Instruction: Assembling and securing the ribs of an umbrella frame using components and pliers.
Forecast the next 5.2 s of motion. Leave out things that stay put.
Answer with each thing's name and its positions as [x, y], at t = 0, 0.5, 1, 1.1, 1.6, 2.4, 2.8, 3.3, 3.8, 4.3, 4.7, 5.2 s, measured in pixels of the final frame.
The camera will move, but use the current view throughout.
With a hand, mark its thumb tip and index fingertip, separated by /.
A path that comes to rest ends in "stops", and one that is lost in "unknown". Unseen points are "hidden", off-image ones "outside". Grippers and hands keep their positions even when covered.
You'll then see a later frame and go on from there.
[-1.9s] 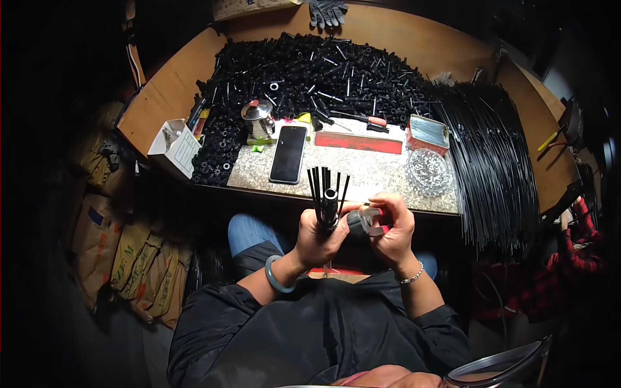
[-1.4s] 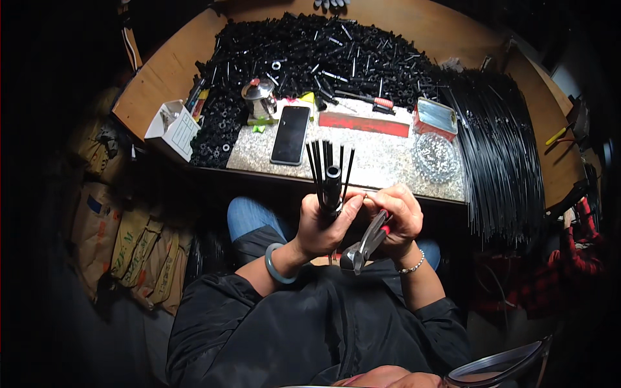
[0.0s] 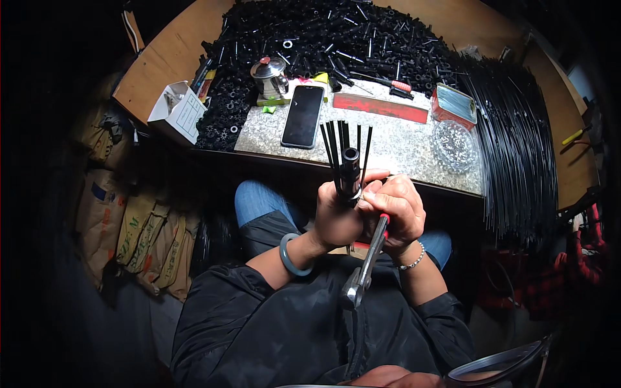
black umbrella frame with ribs: [349, 180] [341, 171] [333, 162] [334, 161] [339, 166] [319, 158] [344, 183] [341, 177] [360, 179] [353, 171] [345, 160] [349, 159]
red-handled steel pliers: [372, 254] [387, 169] [381, 210] [381, 206] [382, 211] [390, 211] [451, 138] [445, 130] [464, 191] [401, 239] [396, 236] [392, 228]
left hand: [382, 201]/[380, 173] [369, 184]/[373, 164] [360, 173]/[369, 160] [361, 172]/[371, 159] [361, 179]/[368, 172] [354, 169]/[361, 157] [372, 188]/[378, 174] [373, 183]/[379, 173] [388, 190]/[393, 184] [386, 190]/[394, 200] [384, 183]/[391, 186] [383, 175]/[392, 185]
right hand: [355, 209]/[369, 195] [363, 189]/[368, 167] [392, 239]/[387, 226] [396, 238]/[390, 224] [393, 242]/[401, 246] [401, 238]/[387, 224] [458, 151]/[464, 149] [461, 143]/[461, 142] [416, 195]/[410, 192] [387, 197]/[395, 184] [386, 196]/[396, 181] [385, 180]/[396, 174]

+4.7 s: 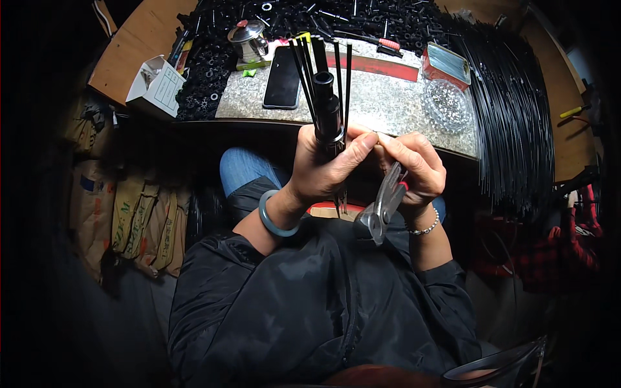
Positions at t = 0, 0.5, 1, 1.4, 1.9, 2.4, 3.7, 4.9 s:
black umbrella frame with ribs: [328, 116] [332, 115] [345, 110] [345, 107] [338, 113] [335, 116] [326, 110] [335, 111]
red-handled steel pliers: [387, 198] [382, 189] [357, 155] [378, 152] [377, 197] [360, 194] [378, 160] [386, 156]
left hand: [372, 140]/[379, 143] [371, 132]/[380, 143] [370, 122]/[377, 113] [373, 122]/[379, 117] [371, 122]/[375, 110] [369, 140]/[371, 117] [353, 129]/[362, 129] [358, 128]/[363, 120]
right hand: [375, 155]/[384, 137] [373, 138]/[385, 130] [379, 131]/[381, 110] [381, 130]/[384, 116] [358, 142]/[368, 128] [342, 148]/[353, 127] [393, 189]/[387, 185] [395, 176]/[414, 196]

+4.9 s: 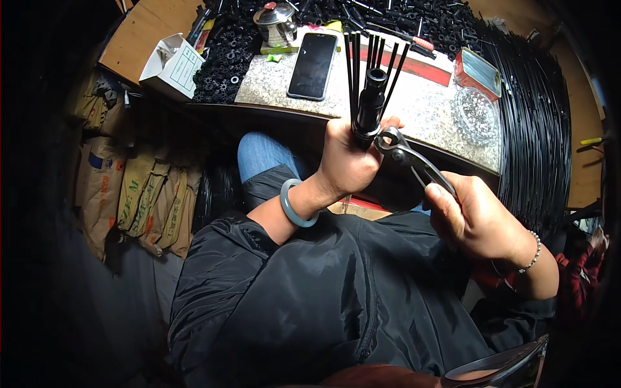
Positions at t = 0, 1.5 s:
black umbrella frame with ribs: [369, 112] [328, 90]
red-handled steel pliers: [419, 168] [410, 141]
left hand: [392, 133]/[398, 125] [366, 92]/[375, 87]
right hand: [426, 191]/[441, 212] [423, 162]/[427, 151]

